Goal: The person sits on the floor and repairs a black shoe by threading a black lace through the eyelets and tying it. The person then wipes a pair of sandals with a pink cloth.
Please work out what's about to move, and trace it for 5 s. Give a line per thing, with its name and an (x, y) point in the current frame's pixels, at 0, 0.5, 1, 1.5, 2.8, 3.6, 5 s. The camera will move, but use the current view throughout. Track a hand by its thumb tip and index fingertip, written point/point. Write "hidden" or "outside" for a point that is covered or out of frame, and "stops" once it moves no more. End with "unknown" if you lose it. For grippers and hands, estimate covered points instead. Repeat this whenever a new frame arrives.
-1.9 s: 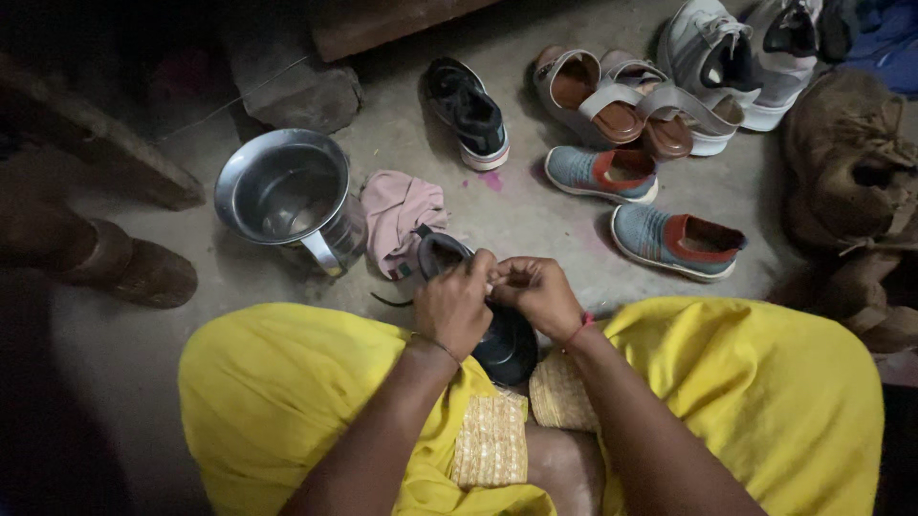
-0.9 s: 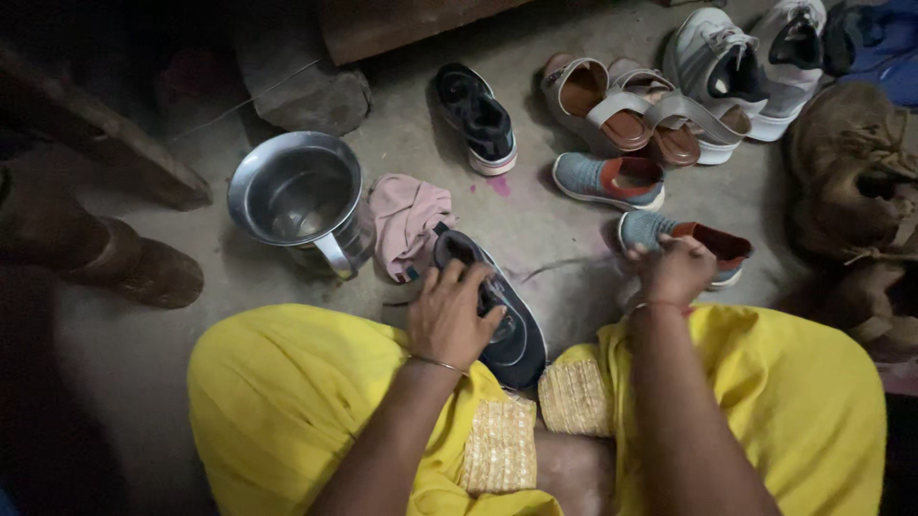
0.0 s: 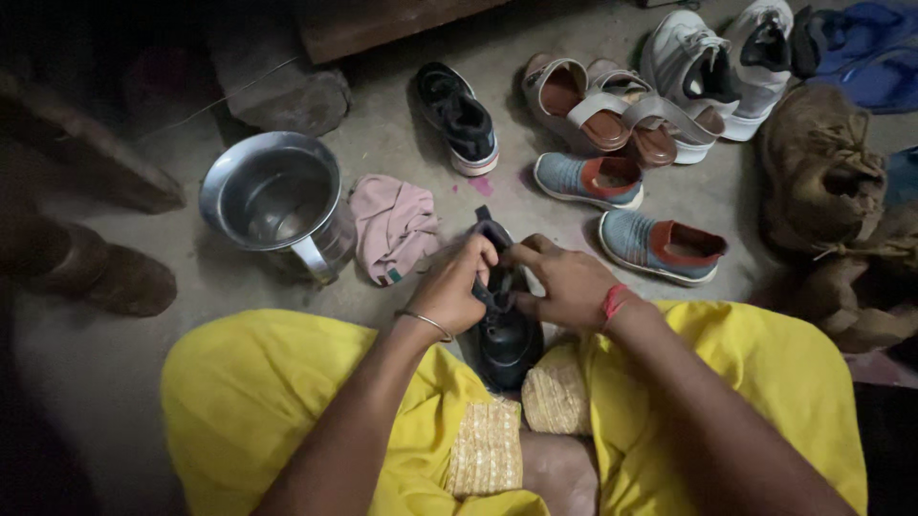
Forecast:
left hand: (473, 294)/(488, 262) (471, 287)/(490, 263) (483, 269)/(482, 257) (480, 294)/(504, 258) (496, 306)/(499, 251) (503, 337)/(480, 292) (501, 308)/(477, 294)
right hand: (526, 303)/(512, 262) (549, 292)/(531, 269) (560, 244)/(557, 239) (582, 256)/(596, 218) (532, 310)/(520, 281) (536, 306)/(545, 262) (507, 309)/(522, 308)

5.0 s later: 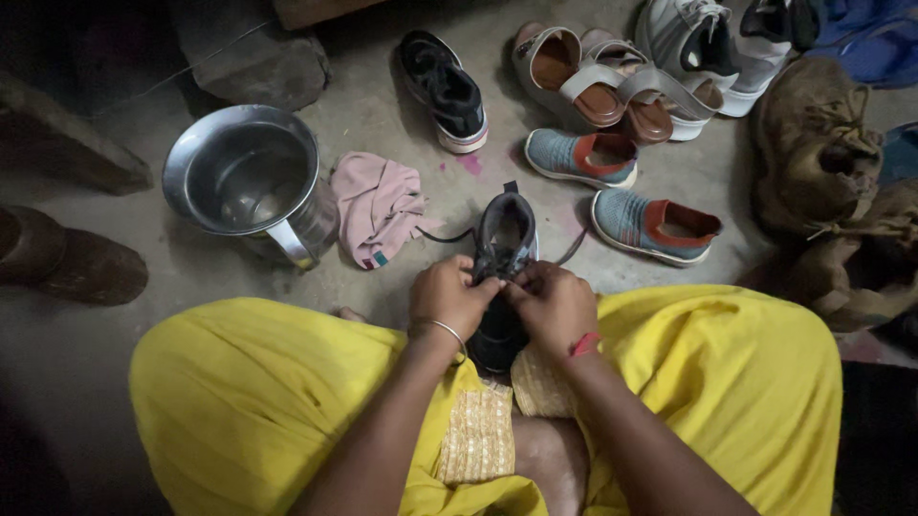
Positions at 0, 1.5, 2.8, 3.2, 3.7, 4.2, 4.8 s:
left hand: (497, 283)/(471, 269) (491, 282)/(479, 255) (491, 283)/(477, 257) (485, 283)/(472, 254) (489, 294)/(467, 258) (496, 276)/(470, 234) (488, 279)/(443, 221)
right hand: (504, 285)/(518, 283) (508, 295)/(503, 276) (507, 277)/(526, 274) (521, 281)/(526, 270) (518, 304)/(527, 292) (525, 300)/(539, 293) (521, 297)/(535, 299)

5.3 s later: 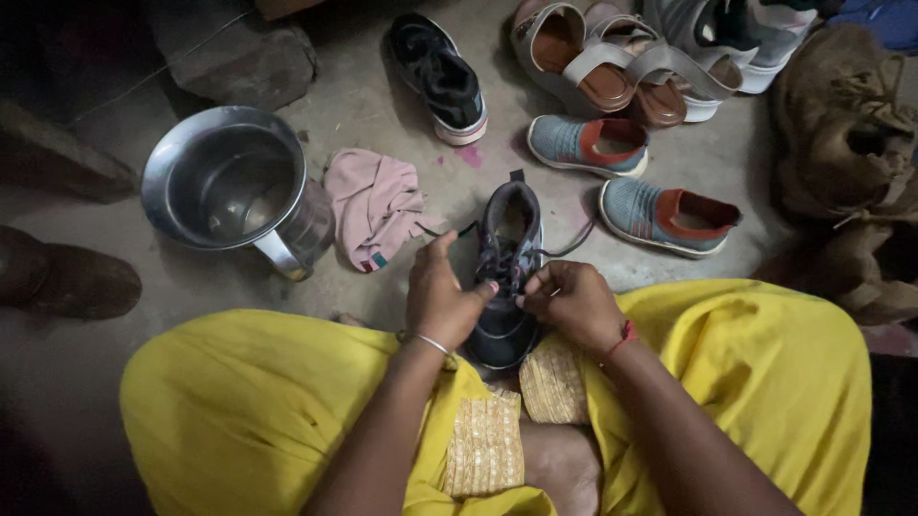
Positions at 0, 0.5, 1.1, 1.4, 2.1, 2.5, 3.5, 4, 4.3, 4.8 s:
left hand: (493, 288)/(453, 232) (464, 286)/(437, 233) (468, 293)/(464, 253) (482, 297)/(474, 280) (476, 290)/(470, 276) (489, 292)/(472, 275) (482, 283)/(473, 269) (470, 280)/(465, 271) (484, 287)/(470, 274) (490, 282)/(476, 276)
right hand: (521, 303)/(534, 300) (518, 291)/(534, 299) (511, 297)/(523, 305) (512, 298)/(523, 299) (501, 298)/(502, 290) (497, 300)/(499, 290) (495, 303)/(506, 302) (521, 316)/(522, 285) (524, 301)/(518, 282) (507, 319)/(506, 299)

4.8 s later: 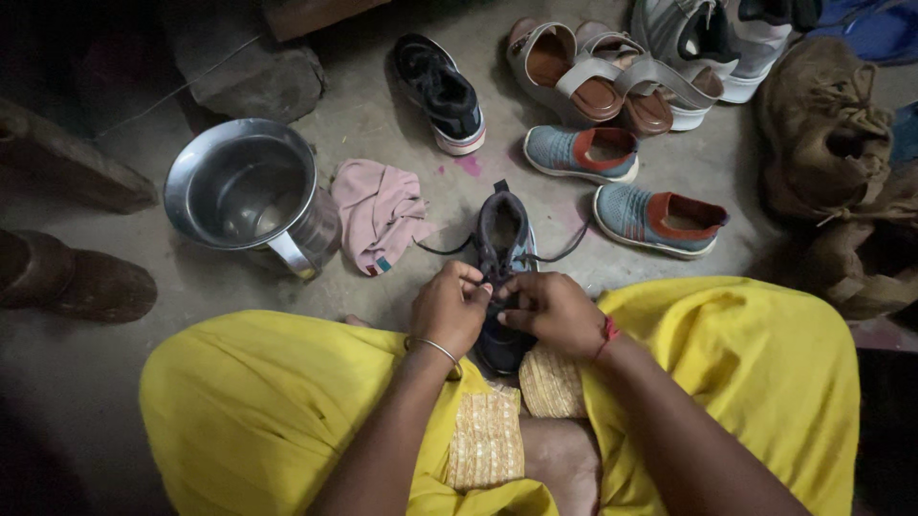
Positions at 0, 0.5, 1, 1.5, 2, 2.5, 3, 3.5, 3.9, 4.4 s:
black lace-up sneaker: (503, 284) (504, 283) (504, 282) (504, 280) (504, 282) (505, 280) (505, 280) (502, 272) (499, 263) (489, 265)
left hand: (488, 287)/(474, 281) (496, 298)/(476, 279) (499, 299)/(478, 274) (486, 298)/(473, 277) (468, 313)/(482, 309) (486, 290)/(469, 279) (498, 275)/(469, 247) (479, 285)/(482, 231) (528, 255)/(498, 227) (444, 192)/(455, 190)
right hand: (505, 322)/(504, 303) (501, 308)/(507, 303) (509, 303)/(510, 301) (512, 313)/(507, 294) (519, 309)/(519, 289) (537, 284)/(545, 290) (547, 260)/(559, 231) (536, 260)/(551, 212) (547, 265)/(547, 241) (629, 201)/(591, 227)

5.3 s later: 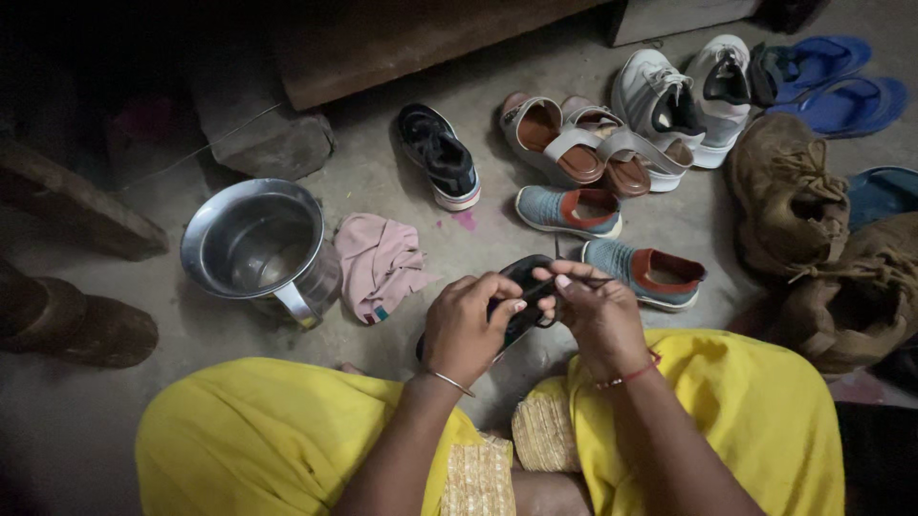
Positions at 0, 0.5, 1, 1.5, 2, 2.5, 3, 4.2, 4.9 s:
left hand: (518, 303)/(510, 291) (496, 287)/(503, 275) (480, 273)/(482, 261) (419, 242)/(417, 232) (477, 281)/(489, 252) (475, 272)/(479, 265) (480, 266)/(493, 271) (503, 288)/(497, 284) (500, 286)/(492, 266)
right hand: (562, 282)/(551, 267) (523, 318)/(509, 304) (510, 317)/(496, 294) (583, 384)/(571, 386) (501, 329)/(522, 323) (514, 330)/(523, 333) (543, 278)/(523, 277) (509, 288)/(497, 286) (516, 296)/(515, 286)

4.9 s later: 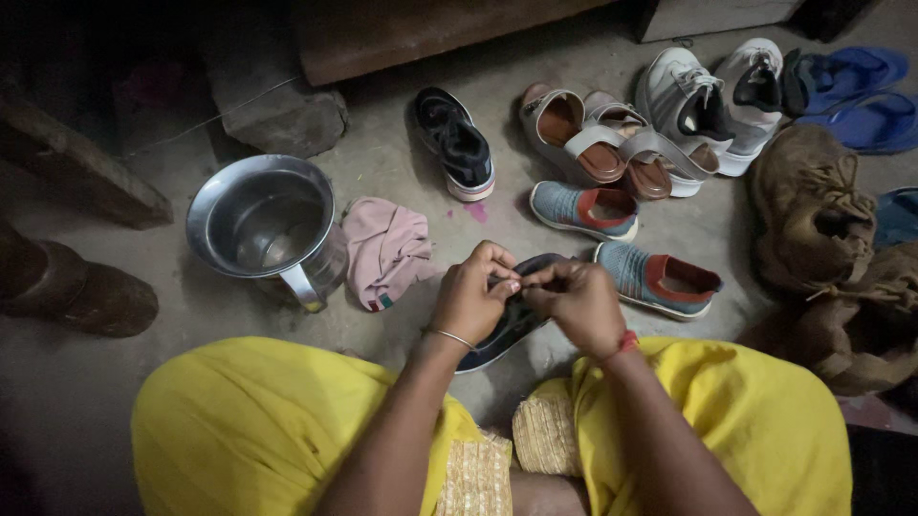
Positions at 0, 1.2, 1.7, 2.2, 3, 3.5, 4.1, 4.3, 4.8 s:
black lace-up sneaker: (496, 311) (500, 309) (500, 316) (511, 293) (417, 165) (384, 150) (387, 176) (367, 165) (266, 91)
black lace-up sneaker: (453, 143) (453, 143) (453, 143) (453, 143) (453, 143) (445, 130) (436, 150) (417, 126) (341, 51)
left hand: (515, 283)/(508, 262) (497, 246)/(488, 248) (495, 267)/(484, 262) (476, 321)/(473, 253) (452, 218)/(418, 168) (430, 211)/(403, 168) (402, 237)/(393, 189) (376, 258)/(377, 217) (209, 180)/(197, 154)
right hand: (530, 294)/(530, 284) (519, 325)/(532, 320) (546, 326)/(555, 300) (526, 321)/(547, 306) (462, 240)/(462, 221) (440, 218)/(434, 180) (442, 215)/(443, 188) (439, 189)/(427, 146) (344, 141)/(327, 78)

